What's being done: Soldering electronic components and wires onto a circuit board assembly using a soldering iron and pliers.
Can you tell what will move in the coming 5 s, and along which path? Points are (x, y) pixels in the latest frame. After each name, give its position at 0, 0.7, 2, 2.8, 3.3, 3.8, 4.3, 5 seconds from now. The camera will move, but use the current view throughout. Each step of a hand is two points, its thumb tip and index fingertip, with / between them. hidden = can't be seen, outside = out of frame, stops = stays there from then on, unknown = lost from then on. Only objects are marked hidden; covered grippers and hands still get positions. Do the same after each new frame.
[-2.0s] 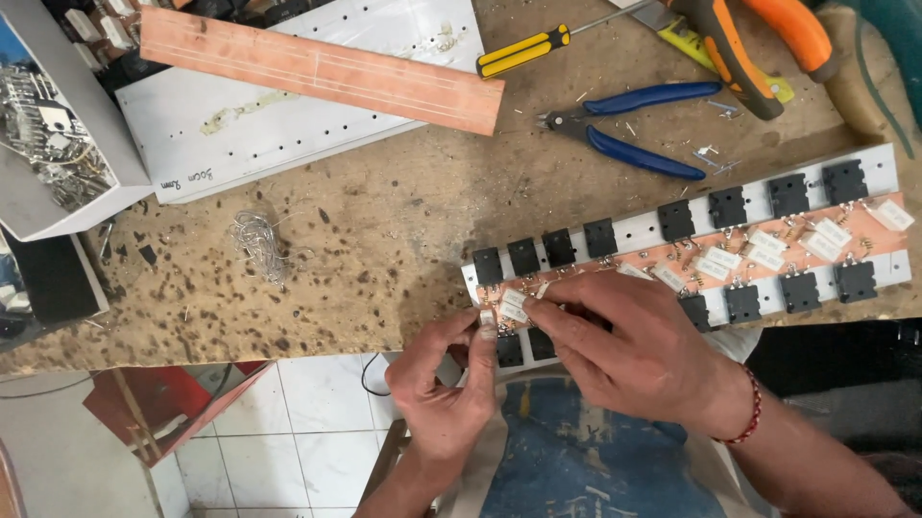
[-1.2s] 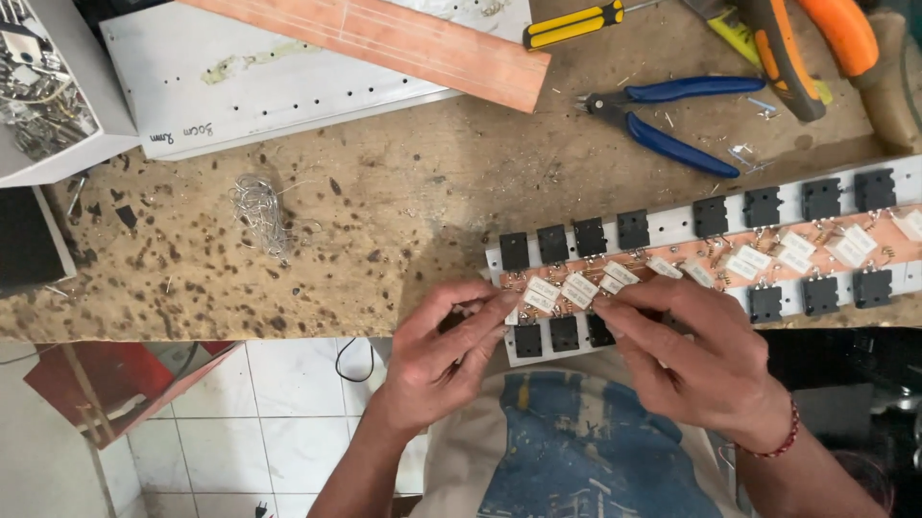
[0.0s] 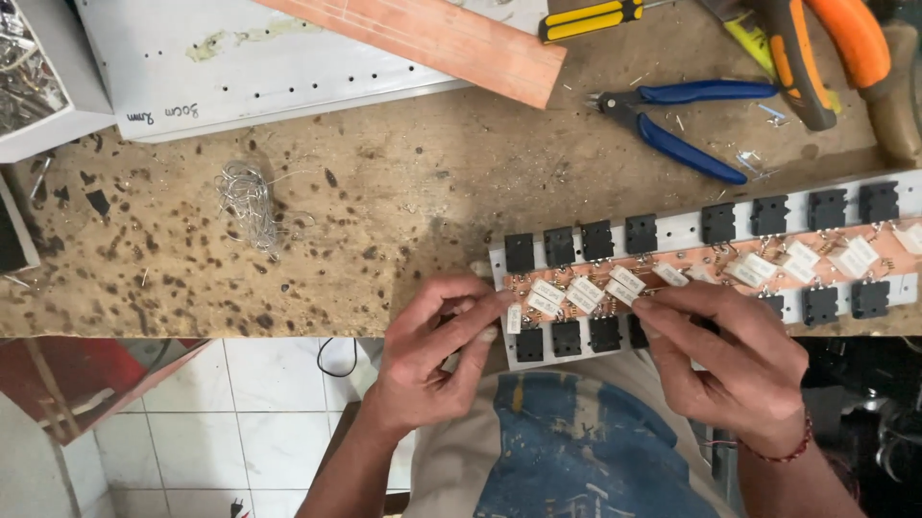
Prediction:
orange-handled soldering iron: hidden hidden hidden outside outside (868, 228) (728, 232) (653, 241)
white ceramic resistor: (514, 318) (517, 316) (519, 314) (452, 310) (499, 315) hidden hidden hidden
left hand: (491, 324)/(504, 295) (512, 326)/(510, 294) (511, 326)/(511, 308) (451, 314)/(451, 306) (486, 319)/(505, 315) (475, 325)/(480, 326) (479, 320)/(475, 324) (476, 322)/(476, 318)
right hand: (645, 331)/(646, 310) (651, 327)/(643, 313) (644, 335)/(641, 313) outside unknown

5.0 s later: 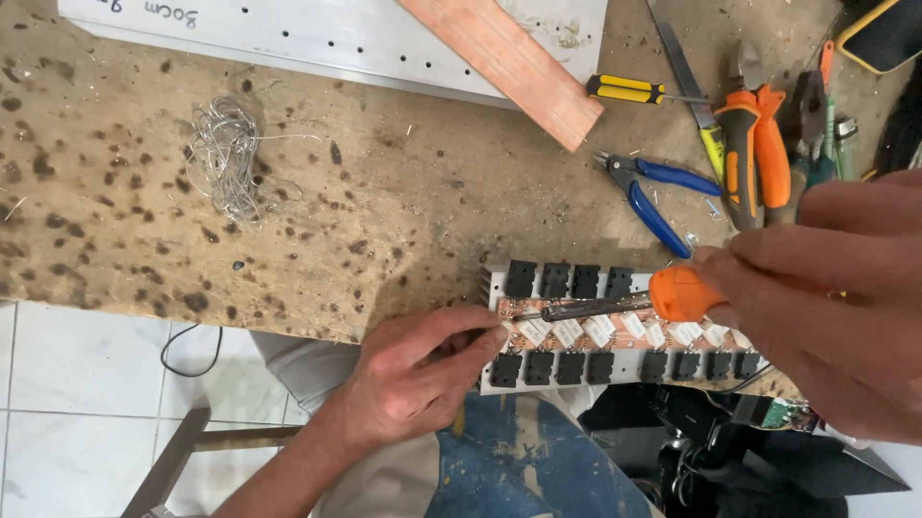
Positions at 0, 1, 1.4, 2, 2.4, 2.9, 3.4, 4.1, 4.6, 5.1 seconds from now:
orange-handled soldering iron: (663, 295) (649, 289) (647, 286) (644, 284) (643, 274) (644, 277) (664, 273) (708, 290) (707, 233) (722, 268)
tangled bundle of solder wire: (228, 158) (228, 158) (228, 158) (228, 158) (228, 158) (228, 158) (228, 158) (228, 158) (228, 158) (356, 297)
left hand: (491, 342)/(497, 338) (501, 342)/(493, 338) (502, 339)/(497, 330) (500, 341)/(498, 334) (499, 342)/(499, 334) (496, 343)/(503, 335) (494, 345)/(504, 333) (497, 339)/(513, 338) (364, 258)/(340, 228) (385, 281)/(363, 251)
right hand: (729, 334)/(701, 264) (743, 333)/(689, 263) (736, 328)/(682, 258) (736, 326)/(679, 256) (711, 296)/(681, 236) (724, 305)/(683, 244) (745, 312)/(707, 238) (774, 332)/(757, 251) (719, 218)/(720, 196) (774, 294)/(779, 247)

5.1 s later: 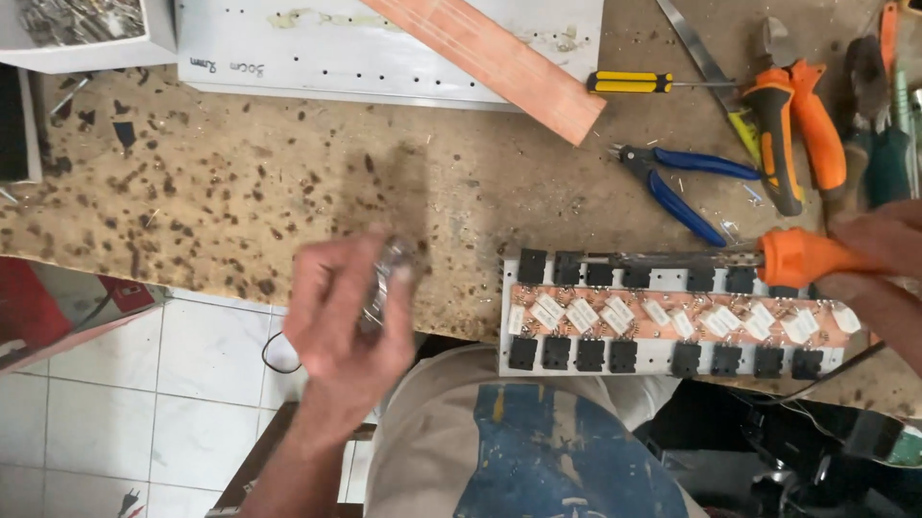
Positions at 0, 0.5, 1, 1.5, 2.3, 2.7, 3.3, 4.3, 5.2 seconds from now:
orange-handled soldering iron: (772, 259) (717, 289) (702, 289) (691, 282) (675, 284) (675, 283) (671, 283) stops
tangled bundle of solder wire: (385, 281) (483, 320) (477, 317) (479, 314) (478, 312) (479, 312) (481, 308) (499, 309) (500, 313)
left hand: (400, 262)/(381, 237) (497, 301)/(485, 276) (502, 295)/(488, 271) (505, 287)/(492, 264) (507, 287)/(492, 262) (508, 289)/(494, 261) (508, 289)/(496, 259) (517, 290)/(519, 266) (519, 294)/(524, 270)
right hand: (836, 285)/(837, 234) (786, 330)/(767, 254) (777, 333)/(748, 260) (765, 332)/(743, 265) (756, 326)/(723, 260) (756, 318)/(721, 259) (759, 312)/(714, 259) (770, 309)/(713, 267) (778, 310)/(717, 269)

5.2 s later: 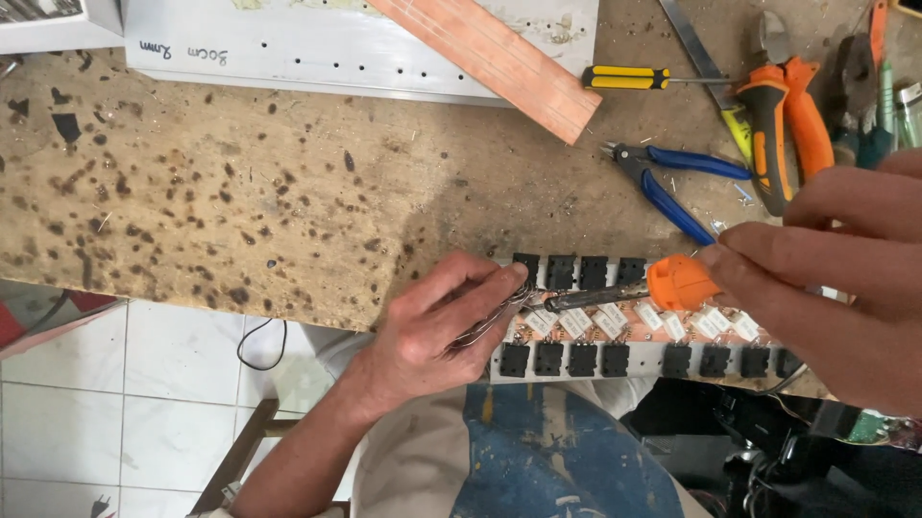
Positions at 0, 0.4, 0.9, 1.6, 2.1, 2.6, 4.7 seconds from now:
orange-handled soldering iron: (660, 285) (662, 285) (663, 284) (663, 281) (676, 279) (697, 289) (732, 310)
tangled bundle of solder wire: (490, 317) (494, 315) (495, 319) (402, 257) (393, 218) (397, 196) (397, 196)
left hand: (510, 297)/(516, 273) (517, 301)/(521, 275) (519, 299)/(526, 276) (422, 237)/(399, 201) (409, 220)/(365, 155) (509, 327)/(497, 334) (497, 331)/(524, 318)
right hand: (769, 309)/(711, 268) (758, 310)/(711, 260) (752, 310)/(711, 260) (741, 312)/(711, 250) (754, 327)/(727, 259) (802, 327)/(755, 246) (793, 337)/(794, 272)

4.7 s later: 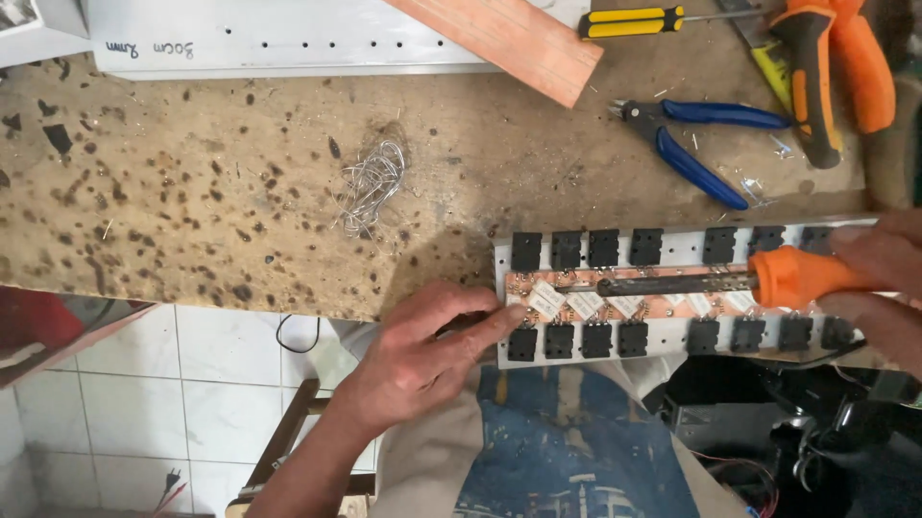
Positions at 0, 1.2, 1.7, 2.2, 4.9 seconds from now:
orange-handled soldering iron: (764, 279) outside hidden hidden hidden
left hand: (490, 320)/(514, 307) (450, 296)/(440, 311) (527, 339)/(553, 340) (512, 333)/(528, 320) (479, 358)/(502, 343)
right hand: (836, 306)/(837, 233) outside unknown

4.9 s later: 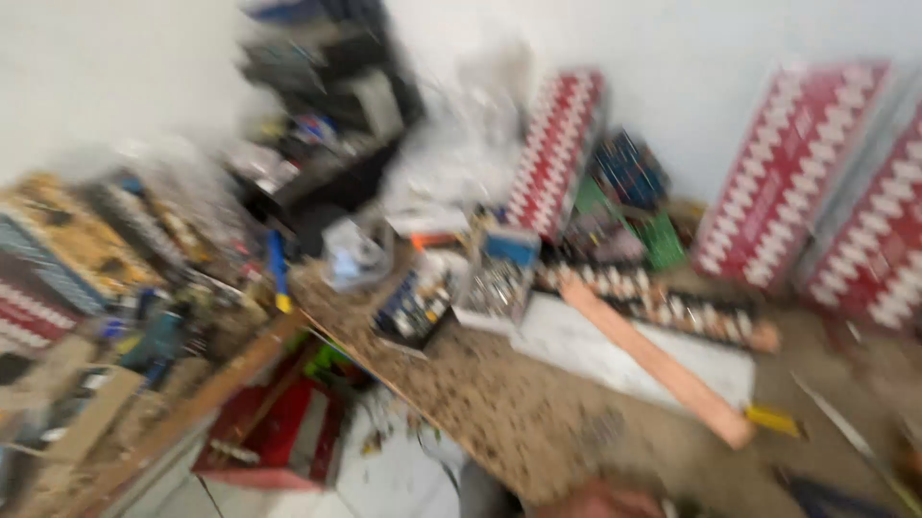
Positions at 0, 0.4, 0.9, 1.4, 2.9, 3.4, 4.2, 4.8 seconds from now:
left hand: outside (661, 501)/(682, 494) (665, 517)/(682, 511) (668, 513)/(687, 508) (662, 513)/(679, 504) (665, 510)/(681, 504) (666, 509)/(681, 502) (673, 516)/(686, 507)
right hand: (642, 442)/(645, 445) (681, 517)/outside outside outside (685, 503)/(698, 497) (685, 500)/(697, 493) (696, 513)/(692, 499) outside/(699, 500)

